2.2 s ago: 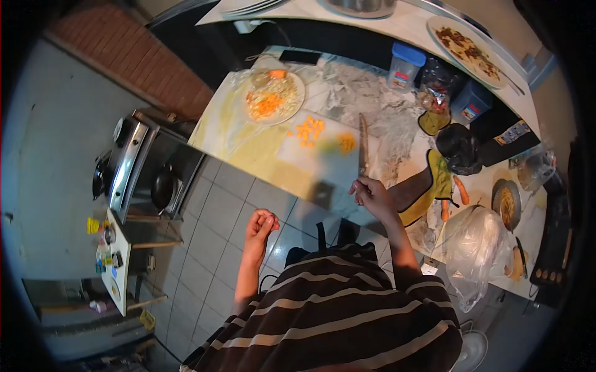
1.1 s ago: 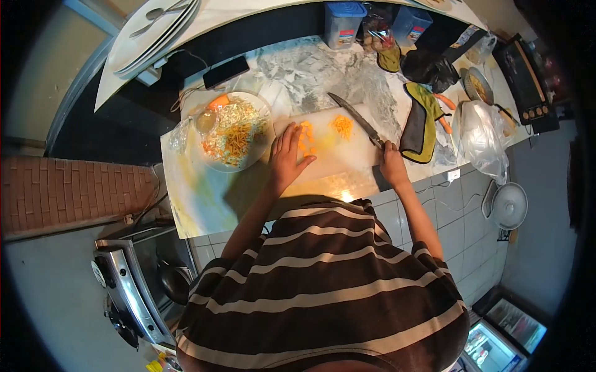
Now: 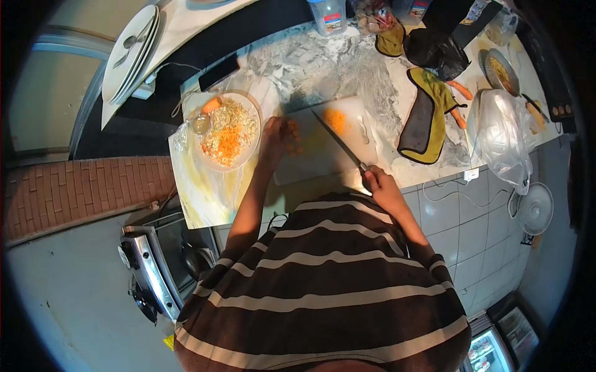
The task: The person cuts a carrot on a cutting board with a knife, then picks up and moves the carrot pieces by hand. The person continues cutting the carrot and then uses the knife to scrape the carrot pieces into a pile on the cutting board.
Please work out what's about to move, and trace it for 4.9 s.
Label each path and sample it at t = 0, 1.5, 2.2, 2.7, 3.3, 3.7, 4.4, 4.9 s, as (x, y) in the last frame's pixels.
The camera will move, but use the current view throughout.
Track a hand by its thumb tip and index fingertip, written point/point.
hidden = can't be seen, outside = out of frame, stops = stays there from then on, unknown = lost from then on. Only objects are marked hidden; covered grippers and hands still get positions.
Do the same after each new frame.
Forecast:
kitchen knife with black handle: (346, 150) (334, 154) (332, 156) (332, 155) (329, 155) (328, 154) (328, 153) (332, 156)
orange carrot pieces: (292, 133) (309, 136) (314, 133) stops
left hand: (288, 125)/(290, 120) (312, 136)/(310, 129) (317, 137)/(313, 127) (314, 136)/(312, 129) stops
right hand: (367, 170)/(368, 171) (342, 180)/(349, 179) (340, 176)/(343, 179) (339, 176)/(342, 178) (336, 178)/(341, 183) (333, 179)/(339, 183) (330, 174)/(338, 173) (339, 182)/(345, 179)

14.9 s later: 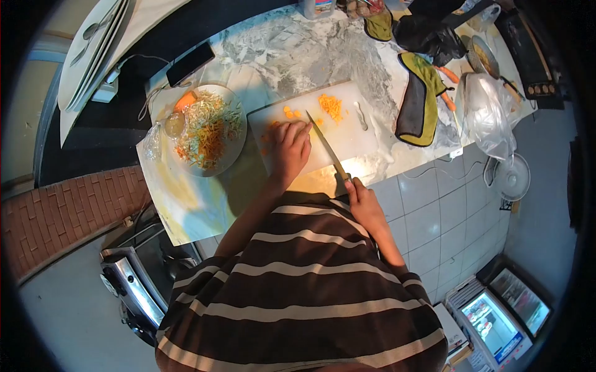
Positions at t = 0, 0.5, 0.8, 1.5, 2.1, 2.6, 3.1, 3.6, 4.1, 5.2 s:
kitchen knife with black handle: (332, 155) (328, 154) (331, 156) (333, 154) (331, 153) (330, 150) (328, 152) (328, 149) (328, 137) (337, 151)
left hand: (307, 136)/(310, 122) (304, 134)/(307, 124) (303, 136)/(307, 125) (302, 137)/(303, 127) (305, 136)/(305, 126) (307, 136)/(309, 125) (306, 137)/(309, 125) (310, 135)/(307, 126) (311, 119)/(308, 115) (313, 133)/(316, 121)
right hand: (348, 180)/(352, 181) (344, 179)/(348, 180) (347, 182)/(353, 183) (348, 182)/(355, 183) (346, 180)/(353, 183) (345, 178)/(350, 178) (340, 179)/(348, 180) (342, 173)/(348, 172) (341, 165)/(346, 165) (351, 178)/(353, 178)

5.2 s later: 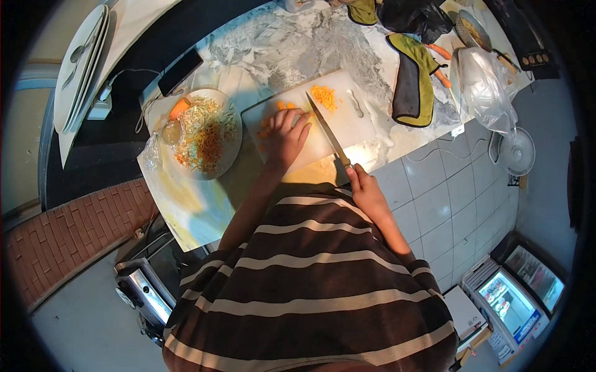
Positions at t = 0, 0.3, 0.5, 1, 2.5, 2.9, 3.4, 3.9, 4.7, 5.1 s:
orange carrot pieces: (309, 118) (304, 120) (305, 120) (307, 118) (307, 120) (306, 119) (304, 117) (310, 114) (308, 101) (310, 118)
left hand: (308, 124)/(309, 112) (306, 130)/(304, 118) (307, 132)/(304, 118) (309, 132)/(306, 116) (309, 133)/(305, 118) (307, 132)/(304, 118) (306, 130)/(303, 115) (312, 124)/(310, 112) (302, 101)/(304, 90) (308, 129)/(309, 115)

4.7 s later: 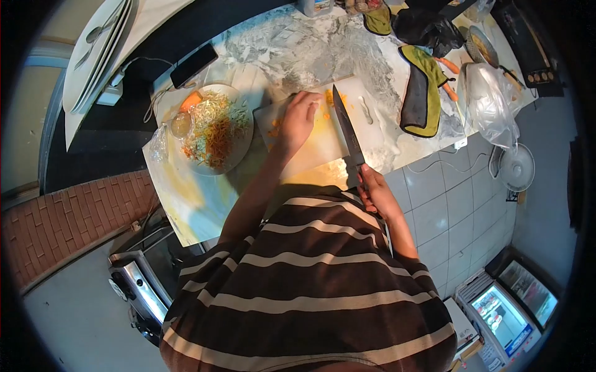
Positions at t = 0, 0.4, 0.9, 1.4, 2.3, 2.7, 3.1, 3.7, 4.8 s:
kitchen knife with black handle: (350, 138) (341, 142) (346, 142) (342, 148) (348, 136) (341, 143) (342, 146) stops
orange carrot pieces: (321, 104) (322, 121) stops
left hand: (316, 103)/(318, 93) (319, 131)/(322, 118) (324, 137)/(322, 118) stops
right hand: (365, 162)/(361, 179) (358, 170)/(362, 172) (362, 168)/(368, 171) (357, 172)/(363, 175) (362, 160)/(370, 162) (356, 169)/(363, 169) (355, 171)/(362, 173) stops

